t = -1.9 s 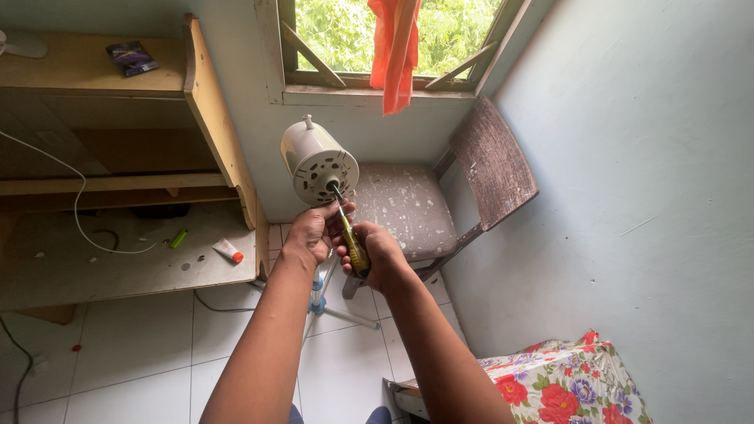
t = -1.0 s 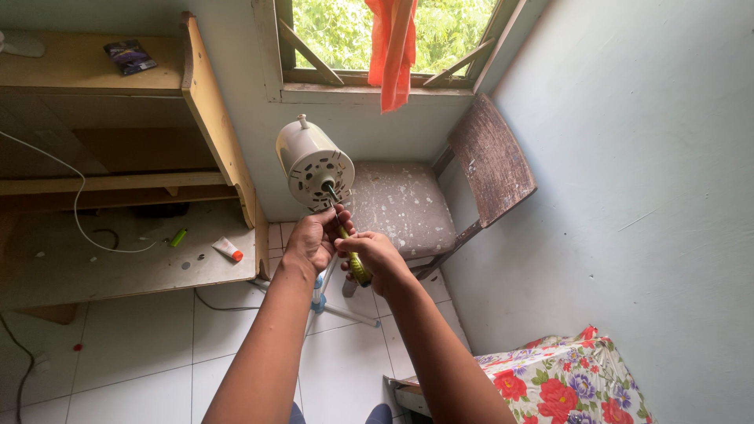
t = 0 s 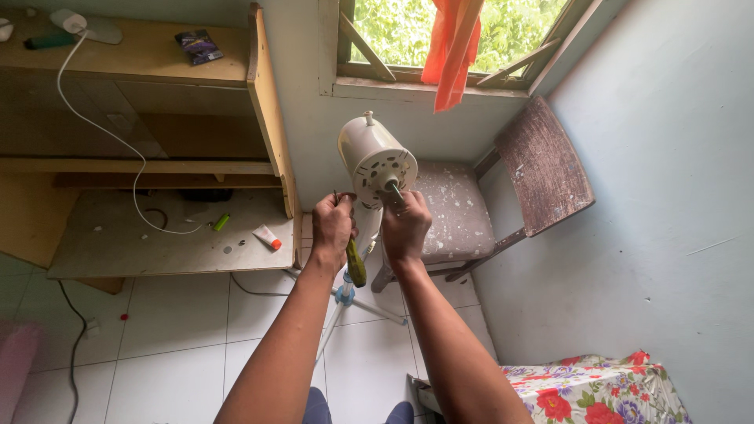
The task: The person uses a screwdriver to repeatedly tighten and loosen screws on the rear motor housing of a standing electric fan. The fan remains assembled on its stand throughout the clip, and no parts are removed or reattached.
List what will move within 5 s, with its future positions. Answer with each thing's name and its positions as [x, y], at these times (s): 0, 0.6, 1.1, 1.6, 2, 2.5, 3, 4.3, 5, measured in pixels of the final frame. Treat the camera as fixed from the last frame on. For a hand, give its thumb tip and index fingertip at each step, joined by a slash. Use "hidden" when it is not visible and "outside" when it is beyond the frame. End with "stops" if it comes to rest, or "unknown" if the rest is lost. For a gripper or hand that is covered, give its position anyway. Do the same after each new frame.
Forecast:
yellow-green handled screwdriver: [352, 256] [356, 258] [446, 318] outside outside outside outside hidden hidden
white standing fan motor housing: [377, 161] [377, 161] [377, 161] hidden hidden hidden hidden [364, 175] [357, 175]
left hand: [350, 194]/[352, 202] [353, 199]/[361, 208] [450, 256]/[459, 266] [603, 387]/[603, 387] [604, 422]/[596, 417] outside/[597, 415] [609, 410]/[599, 393] [331, 173]/[353, 184] [330, 168]/[339, 177]
right hand: [386, 195]/[389, 198] [413, 203]/[411, 206] [531, 273]/[526, 279] outside outside outside outside [409, 165]/[387, 174] [393, 160]/[380, 173]

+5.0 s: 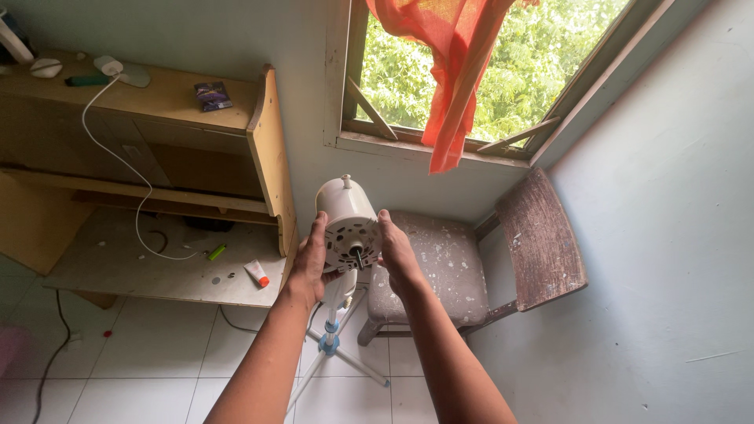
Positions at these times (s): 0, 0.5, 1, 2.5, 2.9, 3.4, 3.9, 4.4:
left hand: [321, 214]/[331, 223] [341, 238]/[328, 222] [322, 238]/[323, 228] [357, 232]/[342, 220] [340, 230]/[330, 224] [350, 229]/[337, 233] stops
right hand: [384, 213]/[372, 223] [363, 236]/[377, 223] [363, 239]/[381, 227] [349, 235]/[368, 218] [386, 229]/[387, 230] [371, 259]/[377, 277] [376, 253]/[374, 273] [371, 251]/[371, 275]

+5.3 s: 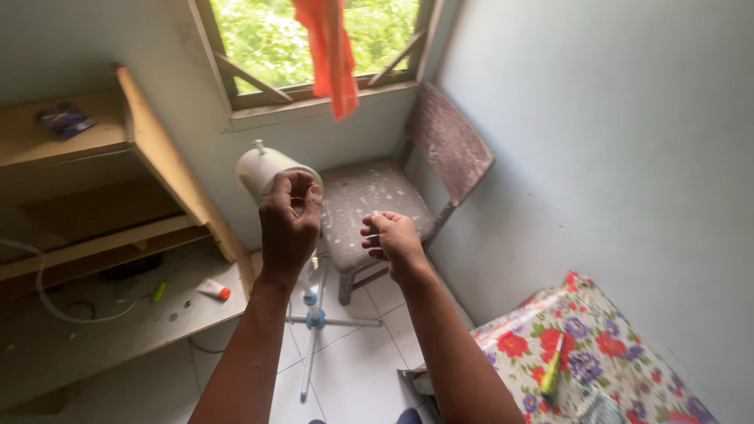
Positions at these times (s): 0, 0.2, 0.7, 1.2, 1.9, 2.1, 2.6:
yellow-green handled screwdriver: [553, 369] [553, 369] [553, 369] [550, 386] [511, 253] [443, 238] [369, 271]
left hand: [314, 188]/[310, 183] [394, 192]/[391, 183] [524, 272]/[515, 261] [523, 293]/[514, 284] [495, 232]/[501, 236] [429, 222]/[445, 225] [230, 150]/[242, 148]
right hand: [374, 214]/[366, 223] [437, 223]/[433, 233] [600, 325]/[595, 327] [537, 370]/[549, 379] [503, 258]/[490, 255] [439, 240]/[427, 246] [365, 273]/[355, 267]

